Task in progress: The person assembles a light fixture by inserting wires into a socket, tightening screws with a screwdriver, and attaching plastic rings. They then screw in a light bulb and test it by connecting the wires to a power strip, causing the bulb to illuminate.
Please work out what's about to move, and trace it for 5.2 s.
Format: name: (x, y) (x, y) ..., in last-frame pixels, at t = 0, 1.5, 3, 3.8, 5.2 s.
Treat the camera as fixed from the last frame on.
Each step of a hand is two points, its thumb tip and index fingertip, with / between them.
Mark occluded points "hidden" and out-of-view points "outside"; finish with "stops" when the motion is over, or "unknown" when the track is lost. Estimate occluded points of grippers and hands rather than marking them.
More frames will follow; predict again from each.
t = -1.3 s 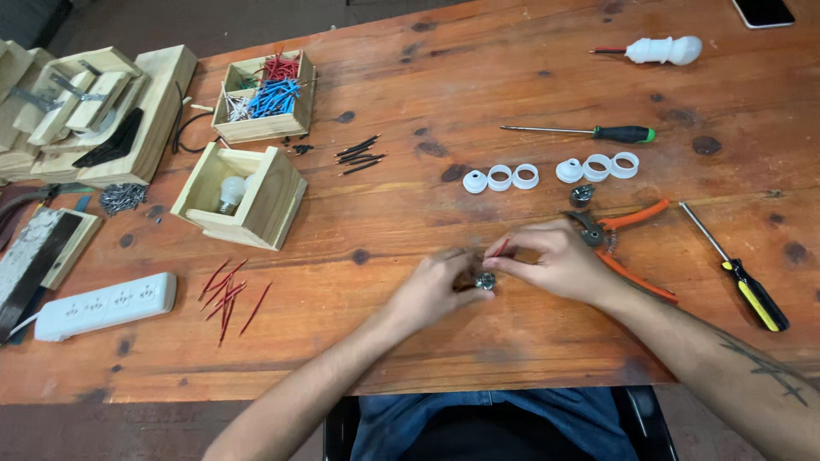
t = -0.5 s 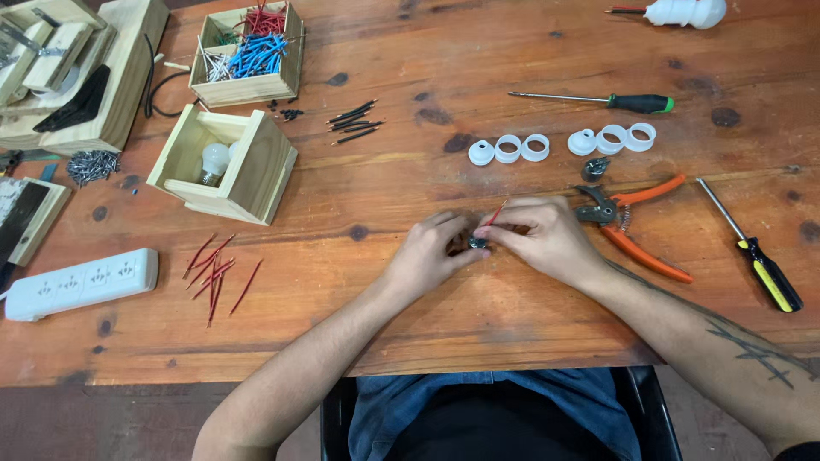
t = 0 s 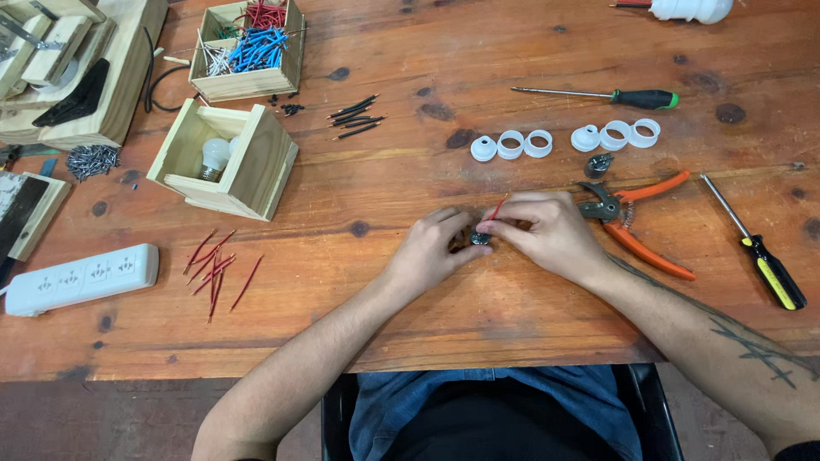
short red wire: (495, 213) (494, 222) (485, 229) stops
yellow and black screwdriver: (751, 241) (751, 241) (733, 262) (566, 278) (568, 258)
right hand: (481, 226)/(476, 222) (483, 233)/(490, 233) (742, 295)/(746, 265) (580, 295)/(576, 268) (598, 287)/(605, 252)

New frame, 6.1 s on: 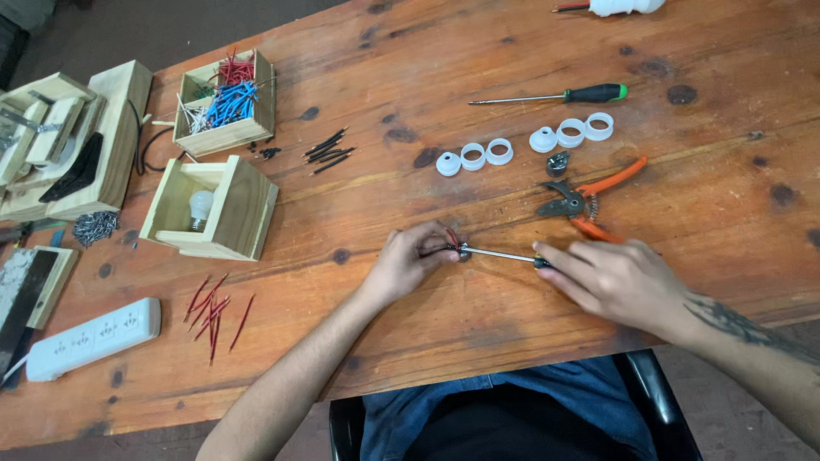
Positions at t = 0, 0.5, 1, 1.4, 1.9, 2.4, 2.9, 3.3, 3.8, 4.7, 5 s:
small metal lamp socket core: (463, 252) (462, 249) (454, 254) (452, 254) (451, 256) (452, 256) (451, 254) (450, 254) (451, 254) (445, 247) (444, 247)
yellow and black screwdriver: (539, 262) (539, 257) (532, 266) (530, 265) (528, 262) (522, 264) (528, 266) (522, 263) (528, 266) (512, 254) (514, 259)
right hand: (547, 276)/(540, 247) (559, 266)/(538, 249) (535, 286)/(518, 252) (525, 257)/(504, 260) (564, 278)/(507, 258) (522, 269)/(507, 261) (519, 281)/(507, 244) (535, 276)/(503, 263) (522, 264)/(504, 271) (544, 253)/(490, 245) (556, 275)/(496, 252)

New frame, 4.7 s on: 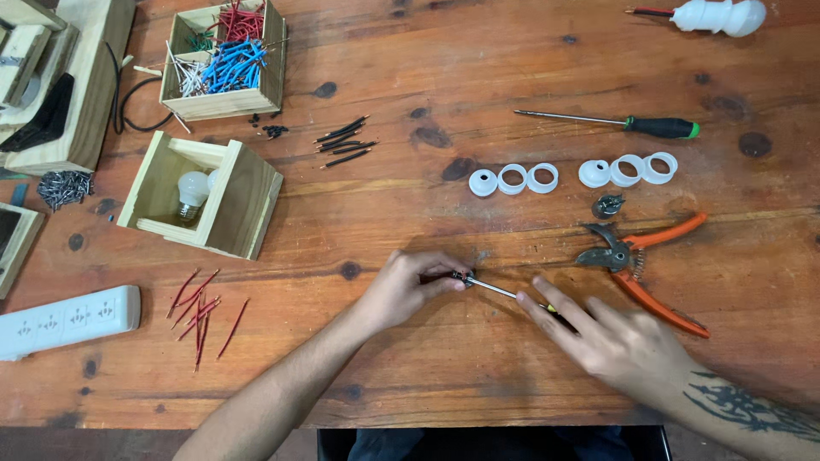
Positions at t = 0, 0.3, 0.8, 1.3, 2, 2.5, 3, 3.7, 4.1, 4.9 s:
yellow and black screwdriver: (545, 306) (539, 302) (541, 312) (550, 313) (550, 315) (549, 312) (541, 301) (549, 307) (552, 332) (538, 262)
right hand: (580, 312)/(521, 293) (582, 326)/(523, 295) (536, 321)/(508, 297) (540, 338)/(535, 287) (549, 307)/(516, 294) (559, 330)/(533, 297) (554, 325)/(517, 289) (545, 306)/(515, 292) (550, 319)/(514, 335) (470, 293)/(471, 256)

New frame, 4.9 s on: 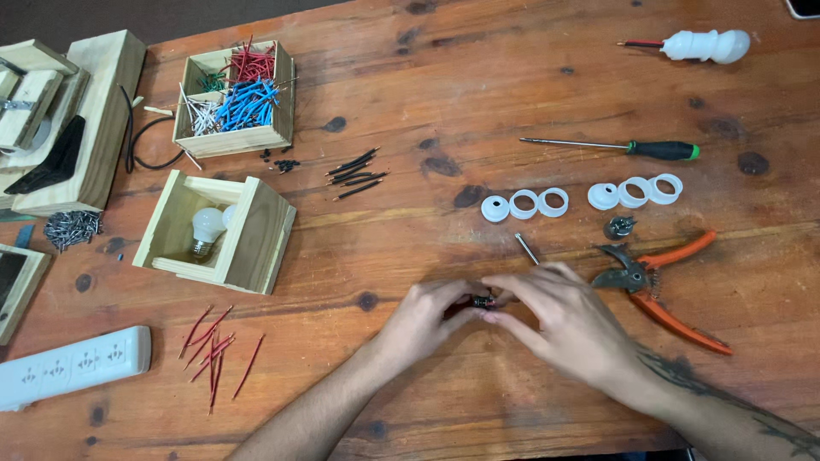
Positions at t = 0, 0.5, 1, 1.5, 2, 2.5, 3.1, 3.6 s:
short red wire: (471, 300) (472, 298) (474, 298) (482, 296) (475, 281) (483, 288) (482, 294) (477, 285)
yellow and black screwdriver: (553, 287) (557, 296) (565, 349) (565, 353) (567, 341) (575, 347) (579, 349) (602, 323)
right hand: (487, 321)/(487, 284) (546, 318)/(599, 318) (572, 362)/(567, 332) (574, 369)/(564, 333) (569, 360)/(553, 331) (570, 351)/(548, 317) (569, 344)/(534, 323) (591, 329)/(610, 320)

